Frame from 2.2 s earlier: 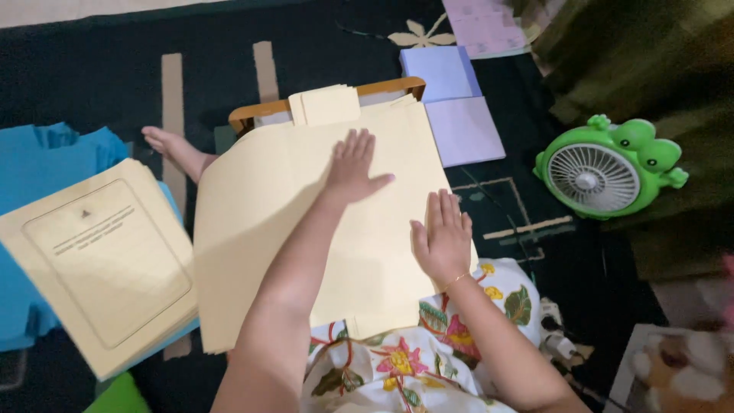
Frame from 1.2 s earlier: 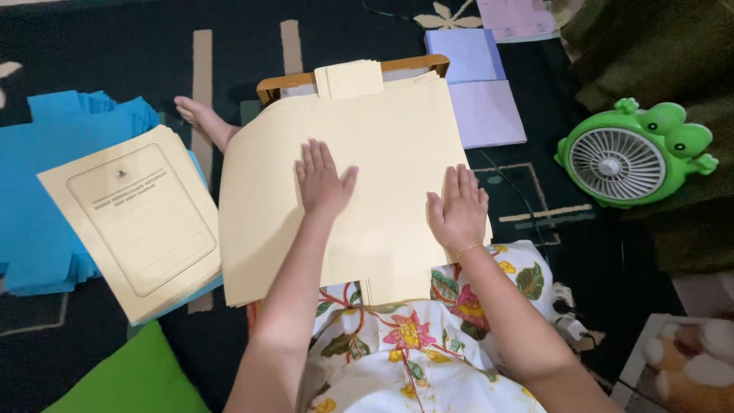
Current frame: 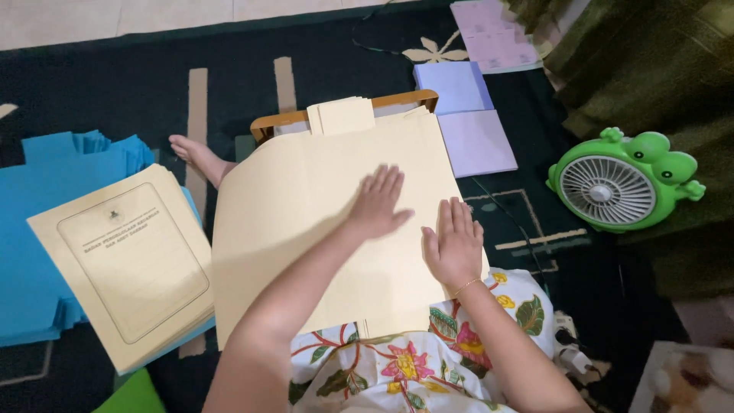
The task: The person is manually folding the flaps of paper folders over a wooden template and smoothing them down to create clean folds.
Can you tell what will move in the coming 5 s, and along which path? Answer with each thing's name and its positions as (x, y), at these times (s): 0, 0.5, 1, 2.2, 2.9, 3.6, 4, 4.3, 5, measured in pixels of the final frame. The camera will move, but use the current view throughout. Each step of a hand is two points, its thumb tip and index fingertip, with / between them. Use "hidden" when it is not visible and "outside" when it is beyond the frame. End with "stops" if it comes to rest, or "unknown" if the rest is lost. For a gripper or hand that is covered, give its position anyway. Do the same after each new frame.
cream printed paper folder: (128, 264) (128, 264) (128, 264) (155, 249) (67, 258) (356, 210) (380, 217) (383, 216) (316, 218)
left hand: (411, 214)/(400, 176) (357, 156)/(334, 127) (352, 236)/(319, 210) (161, 333)/(126, 345) (73, 394)/(57, 398) (324, 320)/(308, 310) (341, 316)/(327, 293) (369, 320)/(333, 296) (302, 312)/(311, 308)
right hand: (427, 228)/(443, 205) (428, 229)/(445, 205) (424, 228)/(442, 204) (222, 311)/(218, 284) (176, 283)/(191, 251) (461, 269)/(459, 244) (459, 279)/(458, 254) (448, 278)/(456, 255) (438, 273)/(458, 244)

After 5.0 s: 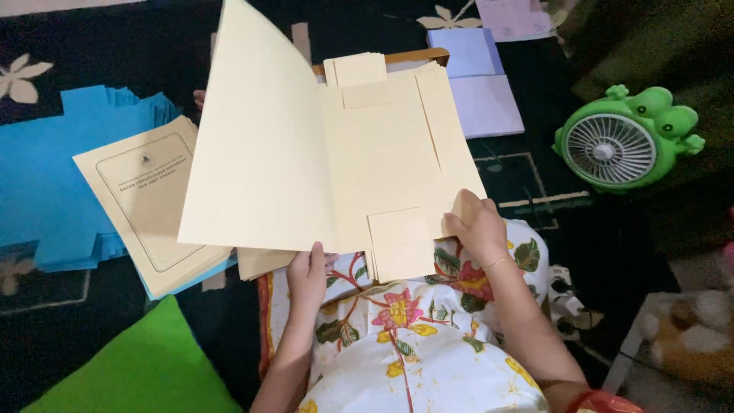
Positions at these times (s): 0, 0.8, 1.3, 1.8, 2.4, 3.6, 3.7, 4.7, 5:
cream printed paper folder: (333, 161) (347, 169) (353, 164) (351, 168) (349, 169) (351, 174) (351, 173) (357, 174) (360, 172)
left hand: (318, 246)/(326, 246) (369, 177)/(353, 160) (372, 182)/(352, 161) (371, 183)/(352, 163) (369, 184)/(348, 163) (367, 182)/(350, 161) (363, 181)/(351, 161) (408, 126)/(387, 106) (413, 99)/(391, 73)
right hand: (444, 217)/(464, 193) (451, 217)/(463, 197) (397, 191)/(412, 169) (421, 169)/(448, 149) (405, 93)/(432, 81) (370, 247)/(373, 212) (374, 244)/(374, 212) (424, 185)/(453, 163) (425, 185)/(451, 163)

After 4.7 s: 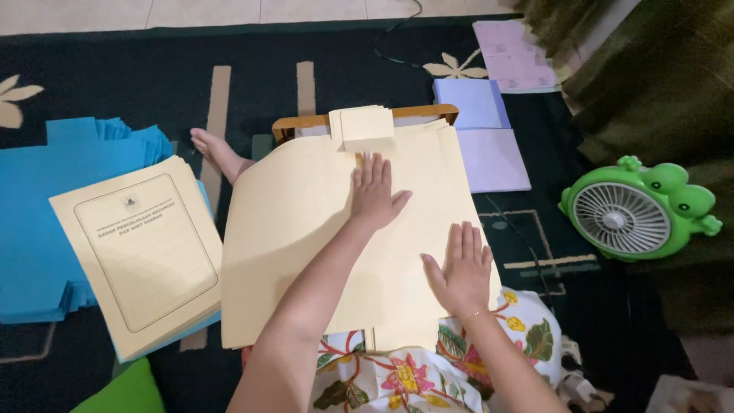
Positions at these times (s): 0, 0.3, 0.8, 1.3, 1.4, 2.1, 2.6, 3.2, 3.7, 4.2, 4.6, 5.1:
left hand: (409, 188)/(388, 163) (416, 158)/(394, 128) (360, 144)/(330, 125) (365, 254)/(332, 228) (376, 284)/(345, 252) (410, 202)/(398, 174) (375, 142)/(361, 120) (356, 212)/(328, 188) (397, 297)/(375, 262) (417, 218)/(402, 188) (395, 157)/(387, 133) (353, 190)/(326, 166)

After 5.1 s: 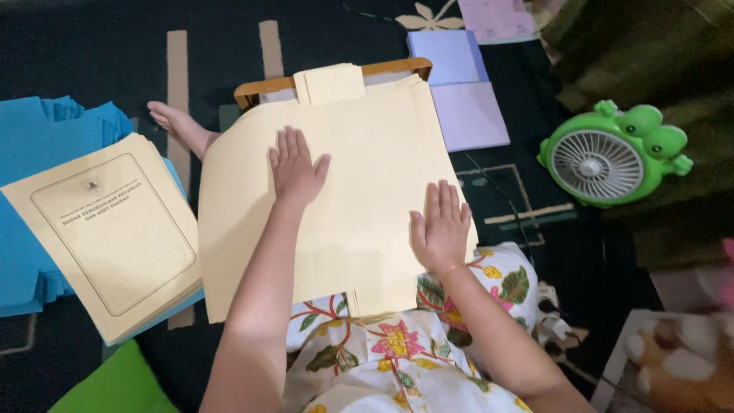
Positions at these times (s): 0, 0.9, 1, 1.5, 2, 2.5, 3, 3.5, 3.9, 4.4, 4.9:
left hand: (328, 156)/(298, 133) (404, 232)/(392, 187) (400, 200)/(389, 160) (367, 128)/(348, 92) (332, 166)/(300, 140) (357, 259)/(322, 226) (356, 256)/(322, 225) (358, 259)/(324, 225) (362, 259)/(328, 224) (357, 259)/(323, 225) (345, 255)/(319, 223)
right hand: (413, 213)/(431, 187) (412, 213)/(430, 188) (412, 214)/(431, 187) (413, 216)/(432, 187) (410, 215)/(429, 188) (412, 212)/(429, 184) (414, 208)/(431, 183) (347, 144)/(365, 120) (384, 117)/(405, 95) (412, 232)/(432, 201) (349, 264)/(352, 229)

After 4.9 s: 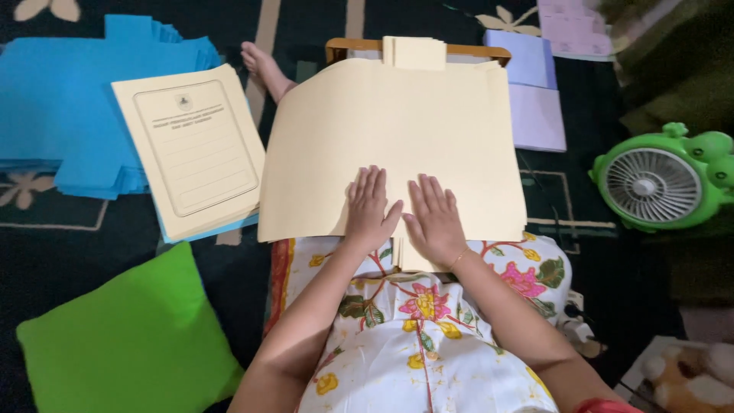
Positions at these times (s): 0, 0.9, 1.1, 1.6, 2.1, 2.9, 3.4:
cream printed paper folder: (194, 149) (203, 153) (198, 147) (109, 96) (416, 110) (436, 148) (403, 150)
left hand: (402, 204)/(383, 172) (193, 231)/(172, 232) (166, 224)/(155, 220) (120, 245)/(104, 246) (357, 225)/(347, 216) (408, 246)/(376, 218) (361, 215)/(359, 224)
right hand: (405, 213)/(411, 184) (259, 214)/(262, 197) (255, 214)/(261, 197) (257, 152)/(259, 138) (486, 212)/(488, 192) (481, 225)/(501, 205) (480, 215)/(505, 202)

